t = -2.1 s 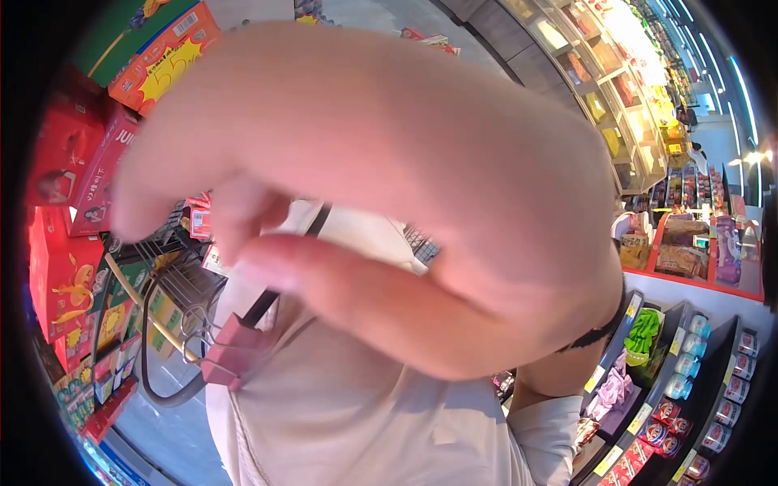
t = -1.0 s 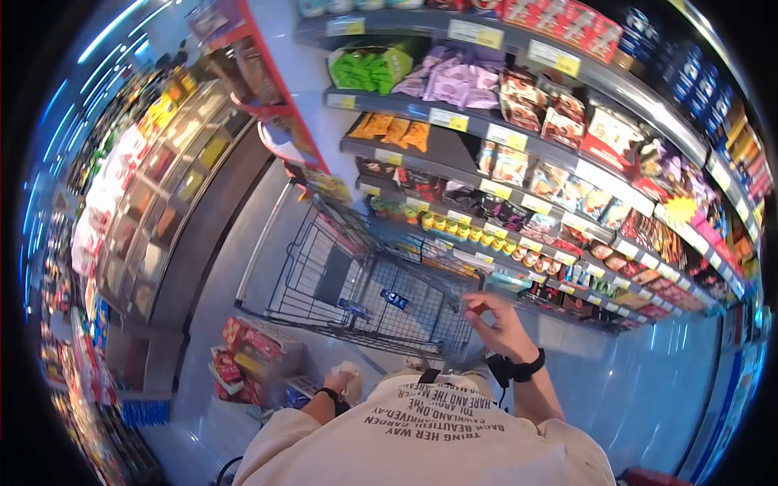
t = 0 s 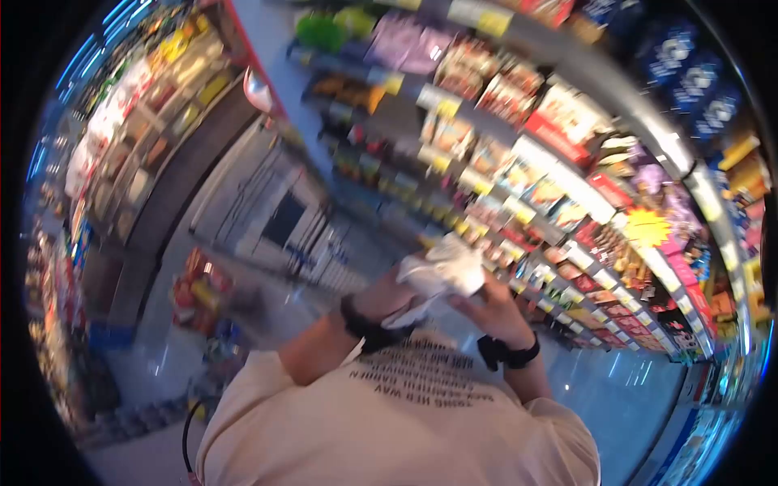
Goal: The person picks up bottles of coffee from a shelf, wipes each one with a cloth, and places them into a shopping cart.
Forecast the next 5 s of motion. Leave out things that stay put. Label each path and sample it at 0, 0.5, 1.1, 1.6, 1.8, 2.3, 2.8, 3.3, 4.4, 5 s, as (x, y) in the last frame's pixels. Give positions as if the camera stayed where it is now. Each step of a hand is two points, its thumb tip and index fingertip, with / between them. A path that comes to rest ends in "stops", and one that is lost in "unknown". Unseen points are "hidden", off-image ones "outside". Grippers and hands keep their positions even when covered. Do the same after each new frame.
white cloth: (442, 271) (385, 290) (240, 247) (343, 154) (366, 162) (356, 190) (332, 207) (315, 226) hidden (350, 340)
left hand: (434, 278)/(448, 265) (387, 295)/(391, 285) (238, 249)/(245, 238) (327, 151)/(345, 132) (353, 156)/(372, 144) (350, 187)/(364, 161) (323, 205)/(337, 189) (311, 228)/(330, 210) (343, 293)/(354, 296) (355, 346)/(362, 345)
right hand: (451, 299)/(456, 262) (393, 306)/(389, 291) (362, 164)/(364, 159) unknown

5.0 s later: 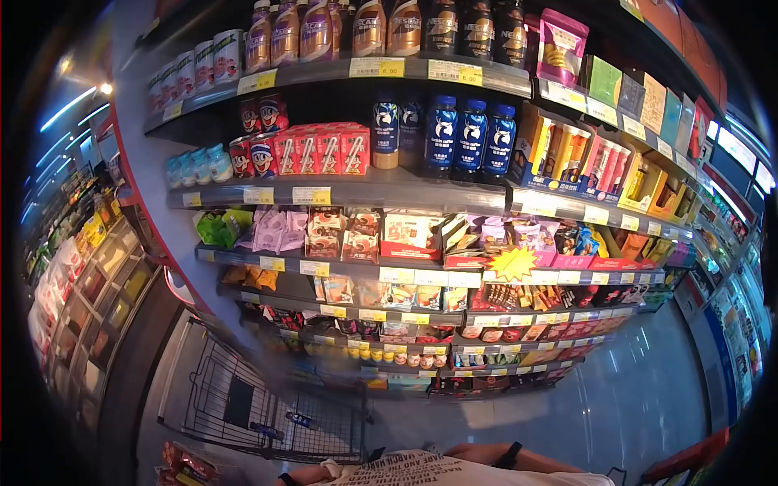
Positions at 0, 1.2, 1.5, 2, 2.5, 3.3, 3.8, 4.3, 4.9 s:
white cloth: (331, 469) (323, 476) (326, 476) (311, 453) (315, 312) (208, 387) (179, 411) (188, 433) (207, 427)
left hand: (336, 471)/(343, 470) (317, 480)/(323, 476) (317, 479)/(327, 475) (307, 443)/(316, 446) (296, 314)/(308, 299) (187, 383)/(192, 358) (164, 411)/(165, 389) (180, 436)/(182, 417) (201, 425)/(201, 407)
right hand: (444, 462)/(438, 463) (429, 462)/(433, 476) (435, 467)/(436, 475) (447, 416)/(447, 423) (375, 265)/(370, 279) (478, 298)/(481, 304) (370, 116)/(381, 93) (358, 108)/(383, 87) (360, 96)/(379, 75)

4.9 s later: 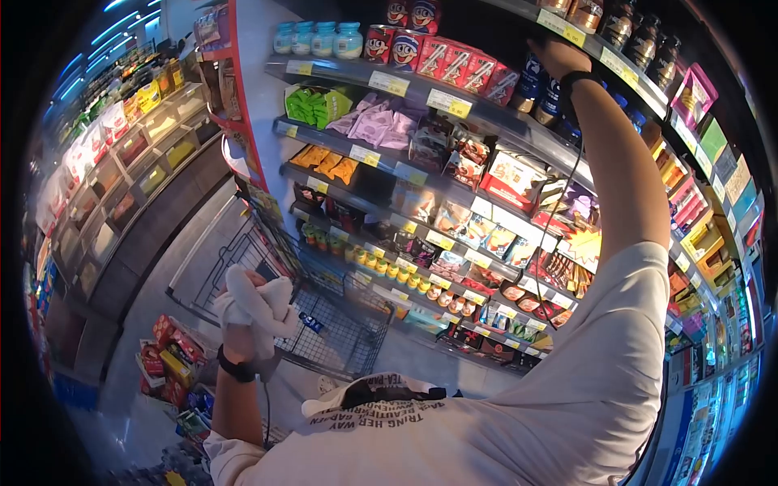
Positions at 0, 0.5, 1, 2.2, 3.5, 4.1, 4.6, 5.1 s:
white cloth: (259, 309) (307, 301) (340, 301) (189, 391) (266, 288) (301, 231) (281, 250) (275, 264)
pair of blue coffee bottles: (539, 87) (541, 94) (536, 100) (285, 331) hidden (296, 333) (296, 333) hidden
left hand: (255, 304)/(257, 282) (299, 293)/(311, 280) (323, 304)/(342, 284) (179, 390)/(181, 388) (247, 288)/(254, 271) (288, 218)/(311, 211) (281, 236)/(283, 230) (258, 258)/(265, 244)
right hand: (528, 41)/(546, 32) (526, 51)/(556, 53) (533, 64)/(562, 51) (283, 338)/(284, 326) (396, 224)/(396, 209) (543, 94)/(552, 83) (514, 33)/(526, 28) (525, 42)/(539, 25)

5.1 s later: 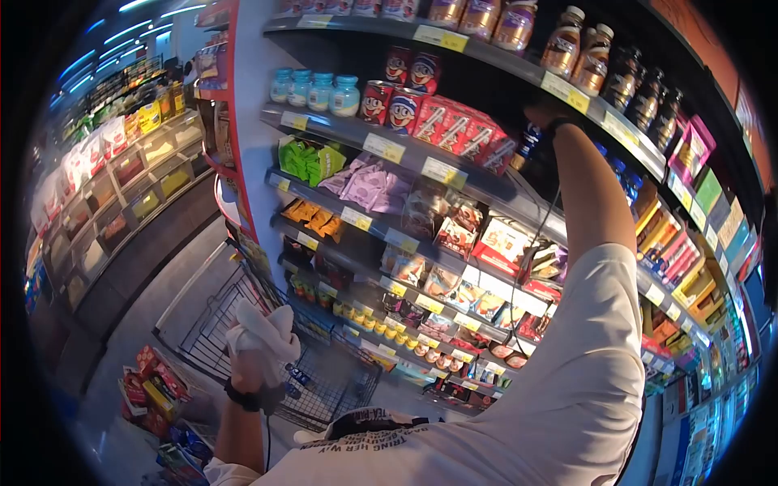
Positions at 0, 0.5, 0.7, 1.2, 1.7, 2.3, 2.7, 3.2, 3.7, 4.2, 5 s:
white cloth: (265, 337) (271, 332) (274, 333) (288, 344) (296, 361) (307, 376) (325, 377) (348, 375) (325, 393) (255, 408) (215, 437)
pair of blue coffee bottles: (528, 146) (528, 146) (528, 146) (528, 146) (525, 149) (526, 169) (535, 181) (537, 193) (331, 328) (261, 321) (252, 368)
left hand: (247, 331)/(255, 314) (259, 330)/(268, 318) (260, 331)/(271, 317) (278, 339)/(285, 326) (288, 356)/(296, 343) (302, 374)/(307, 352) (320, 378)/(325, 359) (337, 377)/(338, 356) (324, 402)/(329, 378) (255, 413)/(255, 404) (206, 430)/(208, 440)
right hand: (524, 103)/(539, 83) (522, 106)/(532, 86) (525, 105)/(532, 85) (527, 102)/(540, 87) (521, 100)/(543, 103) (518, 116)/(546, 119) (527, 125)/(552, 122) (544, 147)/(563, 121) (336, 279)/(361, 251) (260, 316)/(258, 302) (260, 364)/(255, 356)

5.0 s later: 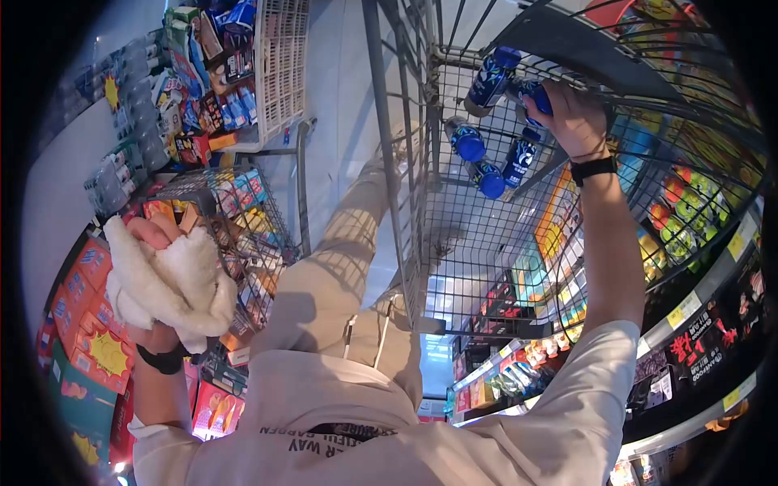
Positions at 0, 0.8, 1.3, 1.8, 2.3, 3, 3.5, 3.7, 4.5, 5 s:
white cloth: (173, 282) (228, 459) hidden hidden hidden hidden hidden hidden hidden hidden
pair of blue coffee bottles: (511, 91) (567, 123) stops
left hand: (141, 312)/(154, 232) outside/(198, 408) unknown
right hand: (527, 99)/(547, 85) (569, 261)/(604, 238) outside unknown

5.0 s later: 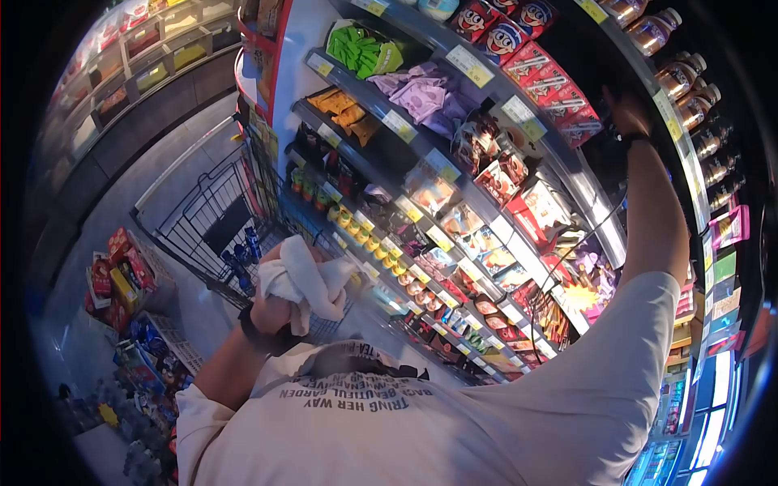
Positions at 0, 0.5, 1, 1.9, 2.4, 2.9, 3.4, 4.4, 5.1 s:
white cloth: (304, 279) (330, 307) (345, 310) (292, 308) (238, 331) (232, 333) (270, 328) (304, 253) (332, 249)
pair of blue coffee bottles: (611, 134) (613, 153) (628, 162) (331, 240) (270, 252) (271, 257) (274, 253) hidden hidden
left hand: (302, 279)/(314, 266) (329, 296)/(340, 291) (335, 313)/(349, 292) (291, 329)/(301, 306) (243, 333)/(243, 326) (237, 335)/(233, 329) (275, 337)/(269, 322) (301, 267)/(304, 229) (336, 265)/(334, 224)
right hand: (604, 87)/(624, 86) (618, 94)/(637, 112) (631, 124)/(655, 144) (330, 247)/(346, 228) (270, 255)/(278, 244) (273, 264)/(279, 250) (305, 258)/(303, 247) (619, 128)/(616, 126) (602, 81)/(612, 76)

